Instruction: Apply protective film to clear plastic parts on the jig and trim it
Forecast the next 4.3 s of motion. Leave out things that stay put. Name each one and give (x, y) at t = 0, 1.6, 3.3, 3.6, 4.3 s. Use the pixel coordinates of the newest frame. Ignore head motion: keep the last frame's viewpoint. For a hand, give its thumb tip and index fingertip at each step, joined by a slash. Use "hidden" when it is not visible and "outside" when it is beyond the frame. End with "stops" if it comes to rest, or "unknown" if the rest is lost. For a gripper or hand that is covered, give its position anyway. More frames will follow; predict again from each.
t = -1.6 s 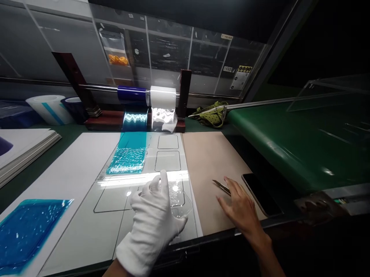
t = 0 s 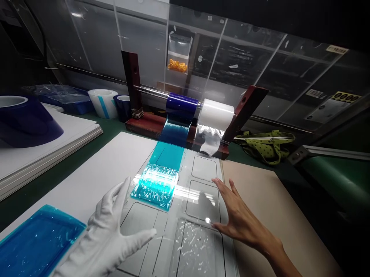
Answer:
plastic panel with blue film: (156, 186) (144, 205) outside stops
blue protective film roll with trailing strip: (182, 108) (174, 107) (180, 114) stops
left hand: (148, 220)/(123, 178) (112, 207)/(121, 190) unknown
right hand: (215, 221)/(217, 181) (182, 218)/(152, 235) outside outside outside

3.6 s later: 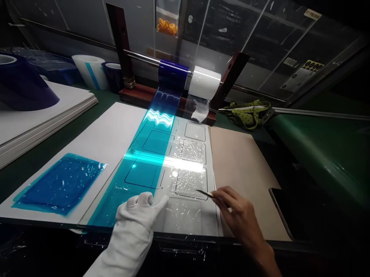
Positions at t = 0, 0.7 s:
metal utility knife: (213, 197) (204, 193)
right hand: (217, 198)/(211, 197) (195, 191)/(190, 195)

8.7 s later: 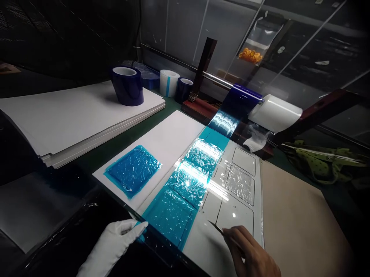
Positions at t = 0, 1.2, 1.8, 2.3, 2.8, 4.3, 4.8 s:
metal utility knife: hidden hidden (206, 163) (218, 170) (244, 188) hidden hidden
plastic panel with blue film: (169, 217) (134, 166) (135, 166) (135, 166) (135, 166) (135, 166) hidden
film-covered plastic panel: (190, 182) (190, 182) (190, 182) (190, 182) (190, 182) (159, 203) (130, 169)
left hand: (149, 222)/(129, 239) (149, 166)/(147, 158) (183, 165)/(184, 161) (183, 165)/(184, 160) (183, 166)/(185, 160) (141, 183)/(140, 176) (133, 152)/(131, 151)

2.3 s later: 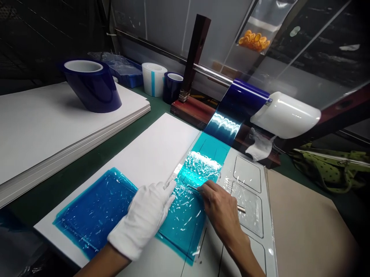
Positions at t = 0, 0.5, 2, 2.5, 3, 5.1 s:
metal utility knife: (219, 199) (256, 227) hidden hidden outside outside
film-covered plastic panel: (182, 219) (182, 219) outside (83, 227) (91, 235) hidden
left hand: (173, 194)/(175, 183) (173, 195)/(176, 183) (90, 266)/(103, 230) (88, 196)/(93, 186) (211, 230)/(213, 191) unknown
right hand: (207, 193)/(199, 195) (238, 214)/(230, 216) unknown

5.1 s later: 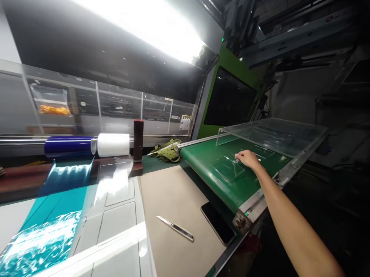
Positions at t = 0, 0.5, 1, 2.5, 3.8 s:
clear twin plastic molding with runner: (238, 163) (167, 116) hidden hidden hidden
right hand: (232, 154)/(234, 152) (158, 115)/(157, 120) unknown

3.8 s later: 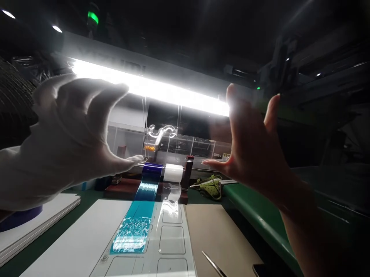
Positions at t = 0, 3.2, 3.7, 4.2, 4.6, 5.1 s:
clear twin plastic molding with runner: (162, 129) (140, 235) (143, 237) (159, 250) (159, 267) outside
right hand: (200, 152)/(226, 89) (176, 264)/(191, 205) (177, 262)/(190, 205) (198, 264)/(202, 213) outside/(204, 220) outside/(192, 225)

